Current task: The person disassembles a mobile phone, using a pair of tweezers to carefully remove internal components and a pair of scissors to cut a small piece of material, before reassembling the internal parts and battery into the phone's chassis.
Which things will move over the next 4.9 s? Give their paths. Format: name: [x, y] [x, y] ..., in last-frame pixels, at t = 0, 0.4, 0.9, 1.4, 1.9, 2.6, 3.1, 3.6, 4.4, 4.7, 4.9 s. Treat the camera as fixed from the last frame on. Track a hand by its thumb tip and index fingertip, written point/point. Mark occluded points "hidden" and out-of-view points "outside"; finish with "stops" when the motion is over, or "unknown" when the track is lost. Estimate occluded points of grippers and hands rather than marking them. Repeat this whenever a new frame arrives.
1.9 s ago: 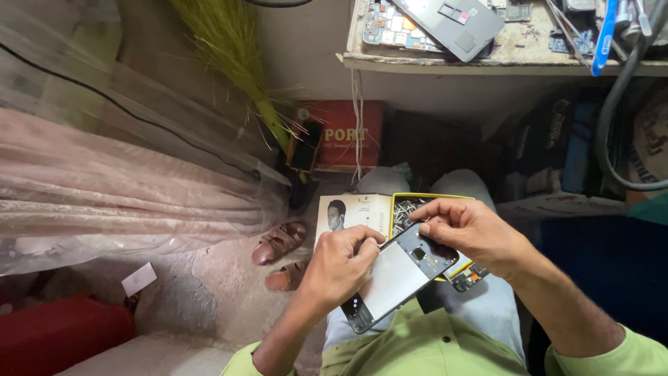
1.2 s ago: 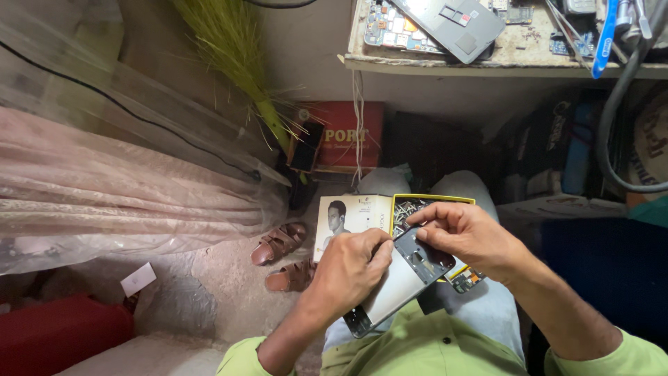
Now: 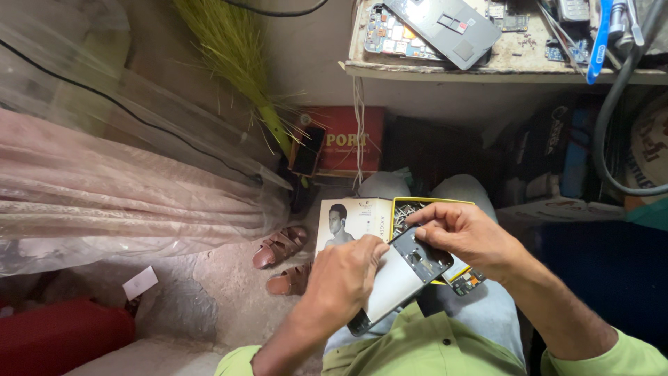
black phone mid-frame with grey panel: [397, 281] [397, 282] [396, 281] [399, 254] [420, 242] [413, 242] [401, 251] [400, 253] [434, 281] [420, 273] [418, 273]
left hand: [382, 250]/[381, 248] [384, 248]/[376, 252] [379, 243]/[378, 241] [381, 245]/[373, 215] [412, 255]/[397, 220] [385, 239]/[386, 230] [378, 234]/[378, 240] [374, 237]/[373, 233] [390, 278]/[398, 271] [379, 257]/[390, 253] [378, 257]/[388, 254]
right hand: [421, 230]/[407, 224] [421, 230]/[408, 226] [422, 230]/[407, 224] [444, 226]/[427, 214] [443, 239]/[431, 231] [438, 252]/[431, 242] [423, 268]/[420, 257] [423, 266]/[420, 258] [471, 308]/[471, 289] [447, 288]/[447, 273] [445, 286]/[443, 273]

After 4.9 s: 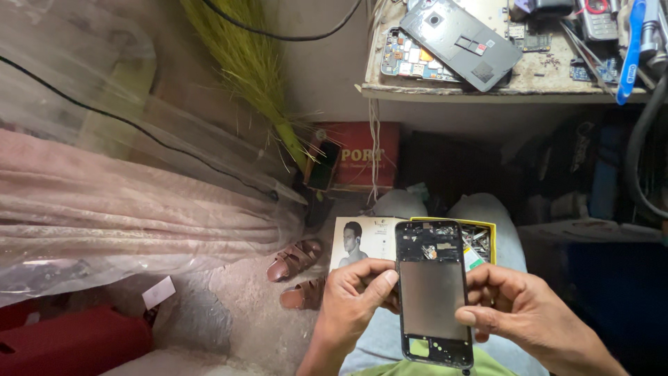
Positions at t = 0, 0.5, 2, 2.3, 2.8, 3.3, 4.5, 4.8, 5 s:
black phone mid-frame with grey panel: [433, 294] [431, 297] [411, 253] [411, 247] [407, 248] [398, 252] [424, 283] [418, 289] [405, 292]
phone body with battery and circuit board: [473, 259] [473, 259] [473, 259] [467, 282] [470, 280] [521, 252] [443, 255] [451, 245] [451, 254]
left hand: [391, 276]/[402, 273] [391, 275]/[401, 272] [374, 245]/[377, 231] [371, 242]/[374, 227] [364, 240]/[371, 227] [345, 234]/[364, 229] [378, 250]/[396, 254] [375, 253]/[392, 259] [361, 255]/[380, 261]
right hand: [461, 307]/[458, 293] [461, 314]/[457, 300] [492, 231]/[493, 213] [481, 258]/[490, 238] [479, 281]/[495, 258] [559, 257]/[533, 251] [470, 239]/[449, 231] [474, 222]/[454, 220] [471, 229]/[451, 231]

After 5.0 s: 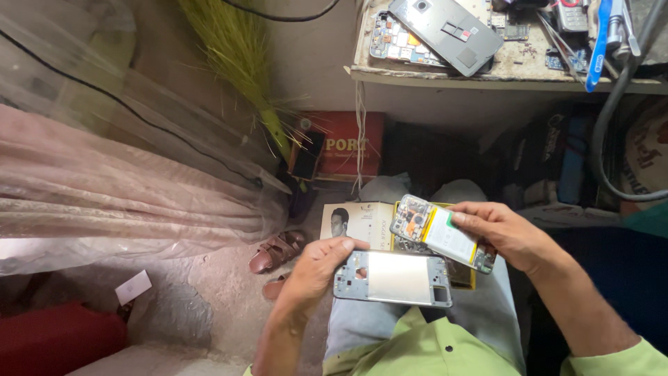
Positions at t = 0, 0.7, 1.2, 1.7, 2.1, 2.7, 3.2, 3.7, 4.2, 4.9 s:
black phone mid-frame with grey panel: [392, 278] [406, 290] [411, 288] [406, 286] [408, 289] [418, 272] [419, 256] [421, 251] [427, 250] [422, 264]
phone body with battery and circuit board: [443, 234] [436, 238] [422, 249] [418, 255] [418, 256] [419, 249] [424, 238] [427, 233] [433, 233] [427, 250]
left hand: [350, 242]/[368, 248] [370, 250]/[385, 260] [368, 241]/[385, 253] [364, 238]/[383, 257] [365, 234]/[384, 256] [362, 234]/[383, 251] [378, 242]/[388, 240] [380, 236]/[391, 237] [382, 242]/[393, 231] [393, 238]/[403, 234]
right hand: [457, 217]/[437, 219] [450, 223]/[435, 219] [437, 236]/[423, 228] [434, 251]/[416, 242] [434, 257]/[413, 243] [449, 236]/[416, 236] [443, 275]/[415, 244] [440, 255]/[419, 244] [450, 256]/[441, 244] [444, 267]/[440, 252]

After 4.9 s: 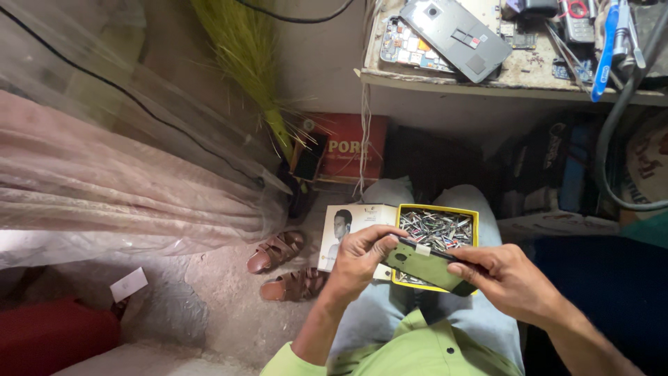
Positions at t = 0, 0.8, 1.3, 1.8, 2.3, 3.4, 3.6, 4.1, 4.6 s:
black phone mid-frame with grey panel: [426, 265] [426, 264] [432, 266] [429, 270] [441, 264] [451, 264] [440, 255] [425, 262] [426, 263]
phone body with battery and circuit board: [431, 252] [431, 257] [434, 262] [432, 266] [443, 261] [454, 257] [441, 251] [426, 257] [426, 260]
metal tweezers: [565, 53] [565, 53] [565, 53] [565, 53] [565, 53] [637, 73] [560, 160] [474, 222] [477, 232]
small piece of pale tape: [423, 250] [425, 258] [430, 265] [428, 268] [423, 264] [417, 258] [416, 257] [415, 262] hidden
left hand: [397, 239]/[407, 235] [414, 258]/[413, 250] [427, 273]/[421, 261] [421, 275]/[418, 263] [411, 273]/[411, 259] [417, 281]/[412, 265] [406, 269]/[403, 252] [407, 273]/[406, 256] [410, 274]/[408, 261]
right hand: [448, 269]/[444, 253] [441, 267]/[440, 252] [446, 273]/[454, 255] [442, 273]/[453, 260] [468, 266]/[480, 240] [607, 99]/[619, 77] [523, 205]/[528, 179] [443, 246]/[453, 232] [443, 254]/[454, 240]

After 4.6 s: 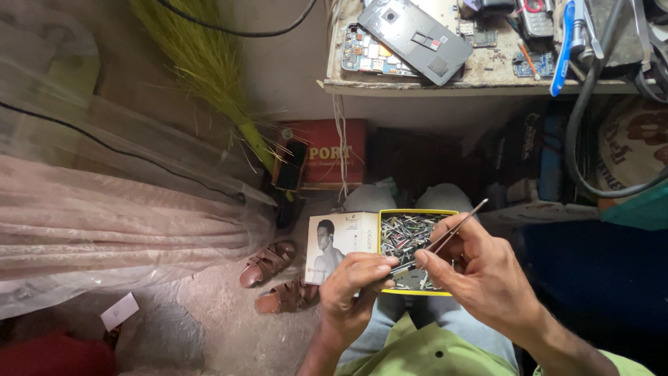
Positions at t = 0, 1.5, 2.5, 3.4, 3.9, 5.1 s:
black phone mid-frame with grey panel: [405, 267] [406, 275] [389, 281] [412, 277] [404, 280] [412, 286]
phone body with battery and circuit board: [405, 264] [406, 271] [391, 273] [412, 273] [404, 276] [412, 283]
metal tweezers: [452, 232] [470, 219] [412, 295] [496, 218] [527, 177] [516, 220]
small piece of pale tape: hidden [393, 281] [386, 276] [461, 226] [488, 182] [493, 84]
left hand: [391, 280]/[386, 268] [384, 287]/[376, 275] [383, 283]/[380, 270] [385, 293]/[377, 282] [376, 294]/[365, 284] [378, 291]/[371, 275]
right hand: [422, 256]/[432, 241] [449, 242]/[451, 237] [403, 283]/[404, 268] [470, 231]/[463, 229] [497, 189]/[494, 188] [517, 205]/[480, 240]

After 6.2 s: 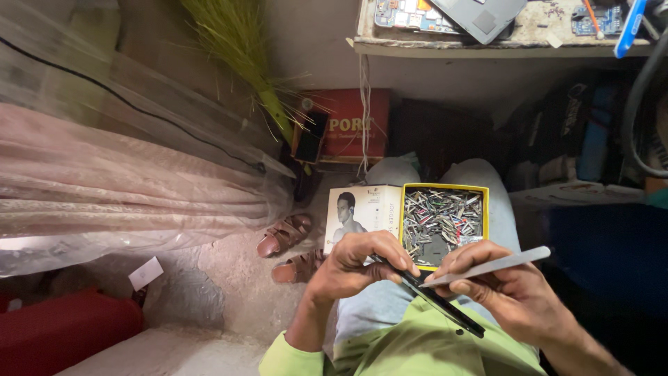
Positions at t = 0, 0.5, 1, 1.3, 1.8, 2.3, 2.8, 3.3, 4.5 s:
metal tweezers: [487, 267] [480, 261] [482, 267] [484, 273] [488, 275] [482, 273] [501, 278] [503, 284] [523, 261]
left hand: [400, 280]/[401, 269] [404, 285]/[404, 271] [403, 282]/[403, 269] [403, 281]/[402, 269] [402, 282]/[401, 272] [402, 287]/[402, 273] [422, 267]/[424, 219] [425, 269]/[433, 228] [411, 273]/[421, 243]
right hand: [459, 285]/[448, 275] [462, 280]/[453, 269] [460, 284]/[454, 272] [459, 288]/[456, 276] [462, 290]/[460, 276] [460, 291]/[454, 278] [473, 288]/[470, 272] [471, 293]/[472, 277] [502, 265]/[485, 266]

